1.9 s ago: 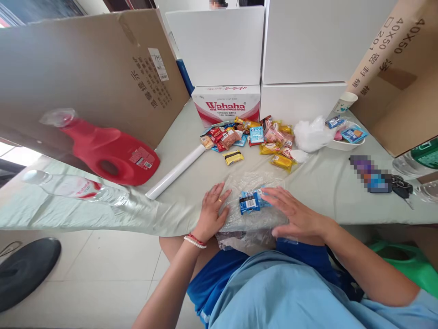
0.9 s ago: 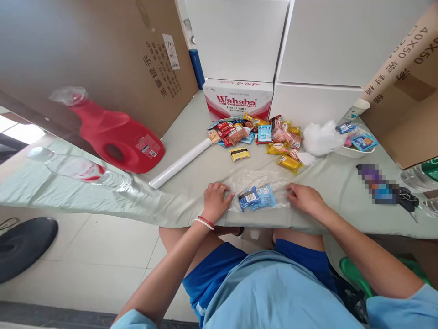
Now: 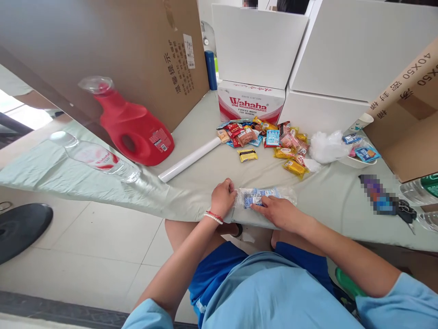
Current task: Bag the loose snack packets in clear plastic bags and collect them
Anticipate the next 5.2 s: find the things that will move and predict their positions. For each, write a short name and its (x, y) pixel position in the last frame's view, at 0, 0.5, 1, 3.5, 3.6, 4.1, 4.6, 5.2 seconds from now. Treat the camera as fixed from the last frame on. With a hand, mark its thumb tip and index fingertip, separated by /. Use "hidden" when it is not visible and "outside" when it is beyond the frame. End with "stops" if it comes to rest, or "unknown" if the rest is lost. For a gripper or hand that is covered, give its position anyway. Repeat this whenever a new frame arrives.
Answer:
clear plastic bag: (266, 196) (272, 190) (271, 191) (363, 146) (364, 143) (366, 142) (370, 134) (376, 122)
blue snack packets: (261, 196) (262, 189) (263, 191) (358, 148) (359, 144) (364, 143) (369, 135) (376, 123)
white bowl of snack packets: (359, 155) (359, 155) (359, 155) (359, 155) (359, 155) (361, 150) (366, 141) (373, 127)
left hand: (234, 192)/(234, 191) (265, 200)/(266, 192) (263, 206)/(268, 193) (248, 198)/(249, 192) (247, 198)/(249, 192) (247, 199)/(248, 193) (247, 199)/(249, 194) (266, 201)/(264, 198)
right hand: (265, 211)/(253, 208) (273, 208)/(263, 208) (282, 188)/(282, 188) (374, 142)/(367, 139) (371, 137)/(362, 135) (350, 158)/(347, 156) unknown

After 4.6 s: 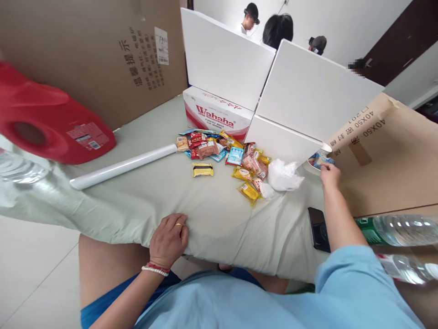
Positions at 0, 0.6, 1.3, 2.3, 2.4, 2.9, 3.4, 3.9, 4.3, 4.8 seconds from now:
clear plastic bag: (316, 172) (322, 163) stops
blue snack packets: (316, 173) (322, 164) stops
white bowl of snack packets: (314, 177) (319, 167) stops
clear plastic bag: hidden (269, 219) (239, 226) (237, 228) (237, 221) (244, 230) (241, 226) (241, 224) (244, 248) (241, 234)
left hand: (184, 224)/(189, 217) (198, 233)/(199, 228) (211, 225)/(209, 230) (226, 228)/(222, 239) (219, 222)/(217, 232) (233, 232)/(231, 234) (209, 237)/(206, 237) (219, 223)/(223, 225) (222, 224)/(217, 212) (222, 215)/(218, 222)

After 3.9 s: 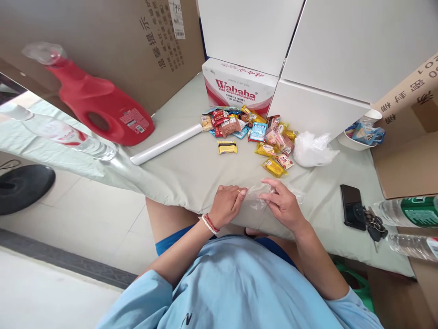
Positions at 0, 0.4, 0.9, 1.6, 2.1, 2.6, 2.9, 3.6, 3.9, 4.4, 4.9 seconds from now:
clear plastic bag: (266, 196) (268, 217) (266, 205) (259, 207) (252, 197) stops
pink snack packet: (276, 139) (276, 139) (276, 139) (276, 139) (276, 139) (276, 139) (273, 137) (248, 195) (246, 196) (246, 195) (258, 187)
left hand: (245, 193)/(249, 195) (248, 195)/(242, 185) (247, 186)/(244, 192) (247, 202)/(250, 189) (226, 177)/(222, 170) (234, 190)/(236, 177) stops
right hand: (268, 197)/(258, 198) (270, 241)/(258, 239) (282, 219)/(271, 217) (271, 213)/(270, 203) (277, 194)/(278, 199) (293, 185)/(293, 188) (273, 141)/(282, 141) (249, 205)/(250, 195) (252, 202)/(250, 187) (251, 201)/(245, 189) (260, 194)/(254, 182)

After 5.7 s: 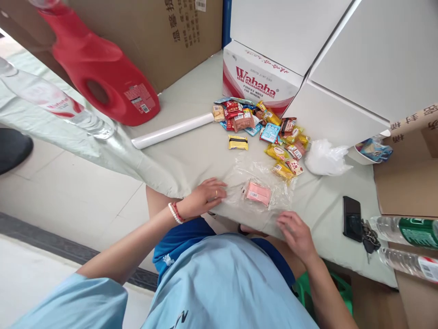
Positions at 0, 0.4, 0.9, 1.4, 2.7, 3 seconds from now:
clear plastic bag: (257, 194) (257, 186) (260, 188) (262, 193) (268, 196) (255, 185)
left hand: (222, 199)/(226, 202) (231, 173)/(228, 172) (256, 195)/(257, 194) (248, 197)/(251, 201) (262, 203)/(262, 200) (261, 206)/(264, 200)
right hand: (280, 224)/(275, 222) (287, 194)/(285, 192) (258, 172)/(261, 162) (257, 199)/(248, 190) (281, 200)/(281, 201) (265, 188)/(261, 191)

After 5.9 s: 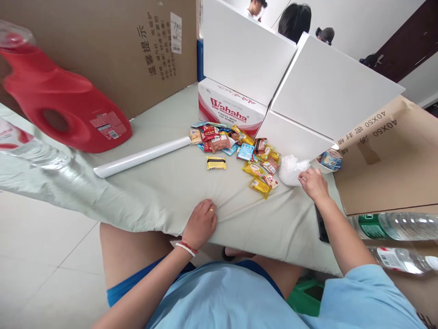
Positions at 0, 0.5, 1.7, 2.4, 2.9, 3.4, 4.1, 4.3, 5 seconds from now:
clear plastic bag: (296, 171) (297, 193) (240, 238) (232, 227) (234, 236) (243, 222) (246, 226) (250, 233) (233, 231)
left hand: (213, 212)/(219, 209) (214, 213)/(218, 210) (216, 231)/(212, 234) (213, 231)/(213, 234) (215, 236)/(212, 239) (220, 222)/(215, 219) (231, 237)/(223, 240) (236, 254)/(229, 260) (221, 238)/(217, 219)
right hand: (300, 178)/(299, 180) (288, 198)/(288, 191) (259, 237)/(257, 240) (258, 246)/(259, 244) (253, 239)/(254, 238) (257, 248)/(257, 249) (254, 261)/(252, 262) (270, 238)/(265, 231) (240, 224)/(247, 209)

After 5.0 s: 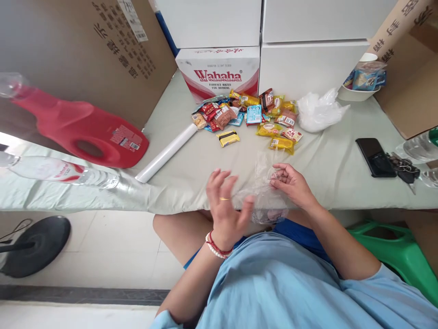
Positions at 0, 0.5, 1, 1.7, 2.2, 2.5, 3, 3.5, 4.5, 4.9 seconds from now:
clear plastic bag: (266, 190) (269, 188) (271, 172) (267, 177) (249, 181) (247, 179) (241, 177) stops
reddish-brown snack packet: (224, 116) (224, 116) (224, 116) (224, 116) (224, 116) (224, 116) (224, 116) (224, 116) (219, 115) (237, 127)
left hand: (252, 195)/(241, 179) (239, 170)/(240, 182) (240, 187)/(252, 175) (266, 163)/(262, 171) (228, 158)/(229, 166) (217, 157)/(219, 164) (231, 173)/(231, 161) (229, 172)/(227, 159) (222, 177)/(217, 161) (222, 176)/(216, 161)
right hand: (269, 181)/(273, 167) (284, 176)/(285, 170) (283, 176)/(282, 169) (278, 183)/(271, 166) (276, 178)/(265, 172) (277, 165)/(273, 166) (251, 183)/(249, 165) (263, 174)/(263, 155) (209, 122)/(204, 104) (231, 124)/(230, 119)

